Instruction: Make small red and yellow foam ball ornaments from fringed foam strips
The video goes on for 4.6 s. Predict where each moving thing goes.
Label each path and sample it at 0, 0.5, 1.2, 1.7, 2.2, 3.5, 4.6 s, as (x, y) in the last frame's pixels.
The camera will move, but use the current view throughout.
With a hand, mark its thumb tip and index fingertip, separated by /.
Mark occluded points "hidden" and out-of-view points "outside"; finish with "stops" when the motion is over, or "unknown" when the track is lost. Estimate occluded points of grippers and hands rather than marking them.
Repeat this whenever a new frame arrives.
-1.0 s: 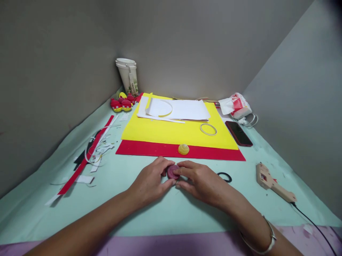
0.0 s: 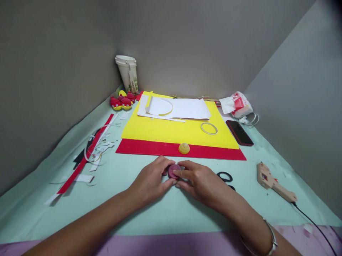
yellow coiled foam dome: (184, 148) (184, 148) (184, 148) (184, 148) (184, 148) (184, 148) (175, 169)
left hand: (174, 179)/(177, 171) (174, 180)/(177, 170) (174, 179)/(178, 169) (174, 180)/(176, 165) (173, 183)/(175, 160) (177, 182)/(173, 161) (177, 179)/(175, 165)
right hand: (178, 182)/(172, 178) (177, 183)/(172, 177) (176, 183)/(172, 176) (178, 185)/(173, 172) (184, 179)/(179, 160) (184, 152)/(185, 138) (178, 176)/(170, 159)

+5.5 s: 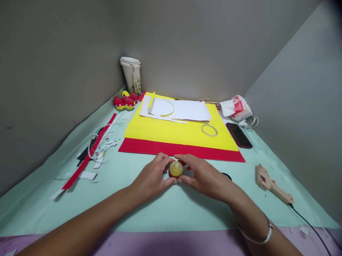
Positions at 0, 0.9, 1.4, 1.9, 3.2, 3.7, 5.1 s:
red coiled foam dome: (172, 176) hidden hidden hidden hidden hidden (172, 162)
yellow coiled foam dome: (176, 169) (176, 168) (175, 166) (174, 166) (175, 166) (175, 166) (170, 155)
left hand: (177, 179)/(177, 166) (176, 181)/(177, 166) (176, 177)/(176, 164) (175, 177)/(175, 163) (177, 175)/(175, 160) (178, 175)/(175, 159) (175, 166)/(169, 152)
right hand: (180, 178)/(172, 160) (183, 179)/(176, 160) (183, 176)/(175, 159) (180, 175)/(174, 159) (178, 176)/(171, 162) (177, 176)/(171, 161) (178, 165)/(178, 150)

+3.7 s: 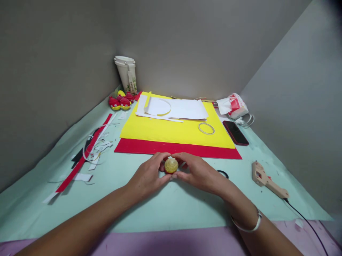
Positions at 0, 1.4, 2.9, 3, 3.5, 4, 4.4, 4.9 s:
red coiled foam dome: hidden (171, 161) (167, 152) (168, 153) (171, 155) (173, 157) stops
yellow coiled foam dome: (171, 165) (166, 155) (186, 149) (187, 149) (188, 146) stops
left hand: (175, 174)/(172, 158) (171, 165)/(166, 151) (162, 150)/(163, 153) (162, 150)/(163, 153) (169, 157)/(169, 159) (170, 158)/(170, 162) (170, 158)/(170, 164) (170, 159)/(168, 165)
right hand: (174, 175)/(167, 160) (175, 164)/(174, 149) (184, 153)/(184, 143) (180, 156)/(179, 146) (171, 165)/(170, 149) (172, 165)/(169, 152) stops

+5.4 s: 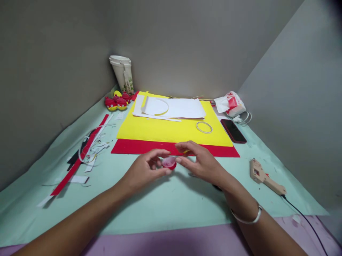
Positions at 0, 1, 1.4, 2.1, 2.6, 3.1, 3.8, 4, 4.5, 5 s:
red coiled foam dome: (169, 164) (170, 174) (170, 174) (170, 174) (170, 174) (170, 174) (169, 179) (169, 179) (169, 179) (168, 170)
yellow coiled foam dome: (184, 146) (184, 147) (182, 149) (172, 169) (172, 170) (172, 171) (172, 171) (172, 171) (173, 170) (173, 163)
left hand: (172, 170)/(170, 155) (174, 183)/(170, 155) (159, 151)/(158, 148) (161, 155)/(159, 150) (161, 156)/(160, 152) (161, 159)/(162, 153) (161, 168)/(165, 156) (160, 164)/(163, 154) (160, 161)/(162, 153) (160, 165)/(163, 155)
right hand: (177, 160)/(175, 148) (185, 150)/(186, 136) (183, 155)/(182, 139) (174, 176)/(166, 157) (175, 177)/(166, 158) (175, 180)/(165, 160) (174, 183)/(164, 154) (174, 183)/(165, 154) (175, 182)/(165, 155) (173, 171)/(170, 146)

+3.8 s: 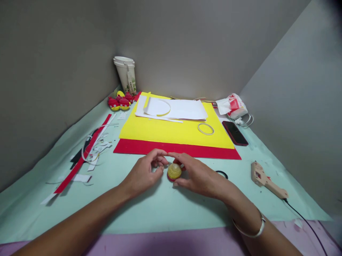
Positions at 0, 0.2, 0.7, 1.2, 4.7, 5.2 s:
red coiled foam dome: (172, 179) (172, 179) (171, 179) (171, 171) stops
yellow coiled foam dome: (174, 171) (174, 171) (175, 171) (175, 163) (172, 163) (172, 163)
left hand: (163, 168)/(167, 156) (162, 165)/(165, 155) (162, 161)/(164, 153) (162, 165)/(165, 155) (147, 159)/(155, 161) (147, 160)/(154, 163)
right hand: (176, 184)/(167, 155) (176, 184)/(167, 155) (177, 183)/(168, 156) (174, 172)/(172, 147) unknown

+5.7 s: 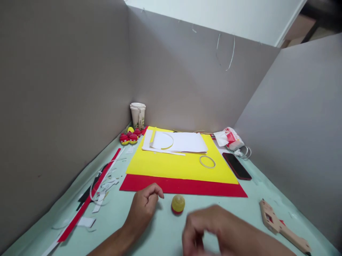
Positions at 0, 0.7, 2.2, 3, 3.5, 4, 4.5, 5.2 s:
yellow foam strip: (173, 141) (169, 137) (202, 247) (172, 233) (179, 237) (190, 229) (175, 210) (174, 211)
left hand: (156, 196)/(161, 200) (154, 194)/(159, 199) outside (160, 185)/(158, 194) (168, 192)/(167, 197) (202, 252)/(201, 251) (172, 195)/(173, 203) (174, 196)/(171, 197)

